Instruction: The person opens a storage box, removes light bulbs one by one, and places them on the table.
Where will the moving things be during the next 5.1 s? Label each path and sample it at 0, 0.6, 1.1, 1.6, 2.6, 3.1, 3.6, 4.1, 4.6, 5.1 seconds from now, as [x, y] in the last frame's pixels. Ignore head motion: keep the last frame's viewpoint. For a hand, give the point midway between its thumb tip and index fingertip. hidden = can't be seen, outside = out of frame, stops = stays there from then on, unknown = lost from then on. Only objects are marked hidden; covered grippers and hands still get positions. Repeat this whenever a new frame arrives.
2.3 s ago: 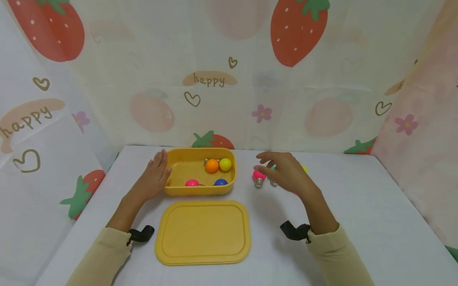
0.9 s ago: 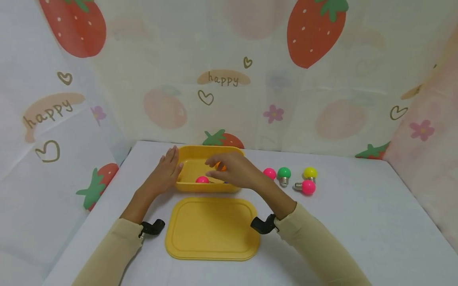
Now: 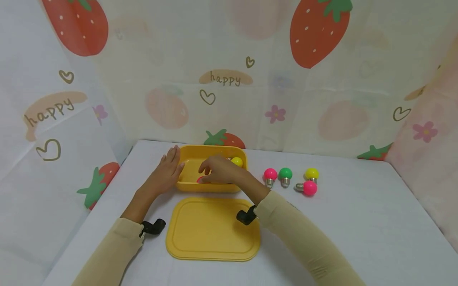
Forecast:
pink light bulb: [201, 181] [201, 180] [202, 178] [208, 171] [238, 171] [254, 174] [269, 176] [273, 185] [276, 190] [277, 191]
right hand: [199, 175] [198, 177] [200, 176] [205, 168] [233, 167] [248, 169] [263, 171] [268, 178] [269, 182] [270, 183]

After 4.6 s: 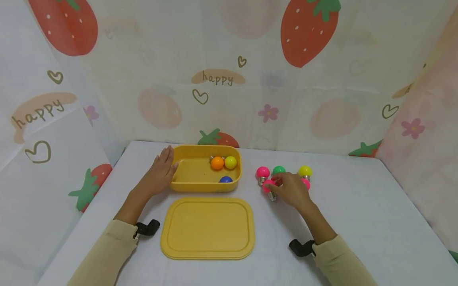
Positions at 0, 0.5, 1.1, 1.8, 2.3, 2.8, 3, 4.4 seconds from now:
right hand: [263, 180] [263, 181] [269, 175] [255, 181] [241, 185] [231, 181] [224, 178] [207, 172]

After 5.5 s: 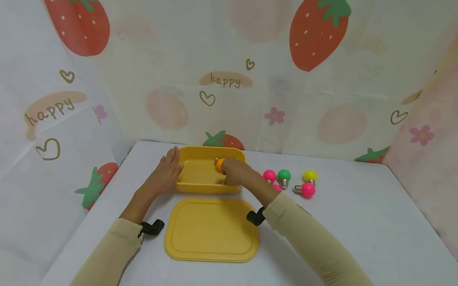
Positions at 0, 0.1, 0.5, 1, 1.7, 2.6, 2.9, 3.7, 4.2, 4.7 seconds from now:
blue light bulb: hidden hidden [225, 182] [228, 178] [238, 180] [257, 186] [261, 191] [276, 203] [284, 209] [292, 213]
right hand: [220, 177] [221, 177] [220, 177] [221, 171] [232, 174] [250, 181] [254, 185] [267, 197] [274, 202] [282, 205]

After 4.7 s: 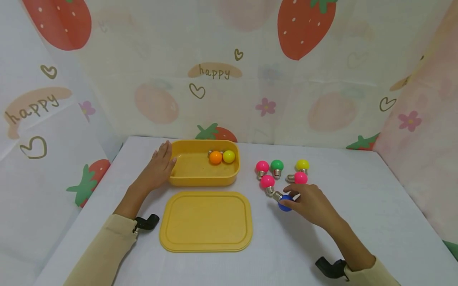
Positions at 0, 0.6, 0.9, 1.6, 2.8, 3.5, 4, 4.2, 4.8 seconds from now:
blue light bulb: [284, 203] [291, 199] [290, 197] stops
right hand: [275, 195] [281, 191] [280, 189] [281, 180] [236, 161] [217, 155] [215, 153] [216, 154] [220, 157]

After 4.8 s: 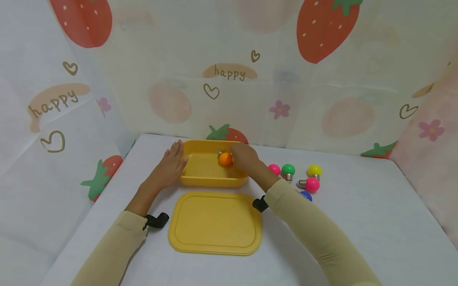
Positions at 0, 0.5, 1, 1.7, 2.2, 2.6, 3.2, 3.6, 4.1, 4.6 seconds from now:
yellow light bulb: hidden [233, 160] [236, 158] [252, 161] [268, 168] [281, 175] [294, 183] [302, 188] [310, 193] [321, 196]
right hand: [231, 158] [231, 160] [231, 157] [245, 160] [261, 166] [274, 172] [286, 180] [293, 184] [301, 188] [310, 191]

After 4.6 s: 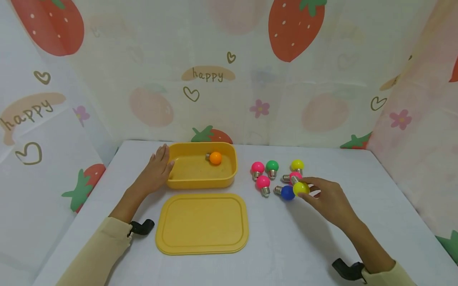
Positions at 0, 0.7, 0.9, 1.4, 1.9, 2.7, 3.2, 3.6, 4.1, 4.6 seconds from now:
yellow light bulb: [301, 189] [308, 194] [308, 197] [307, 202] [301, 203] stops
right hand: [292, 185] [297, 190] [298, 193] [296, 198] [298, 193] [283, 179] [270, 171] [256, 170] [240, 165] [222, 156]

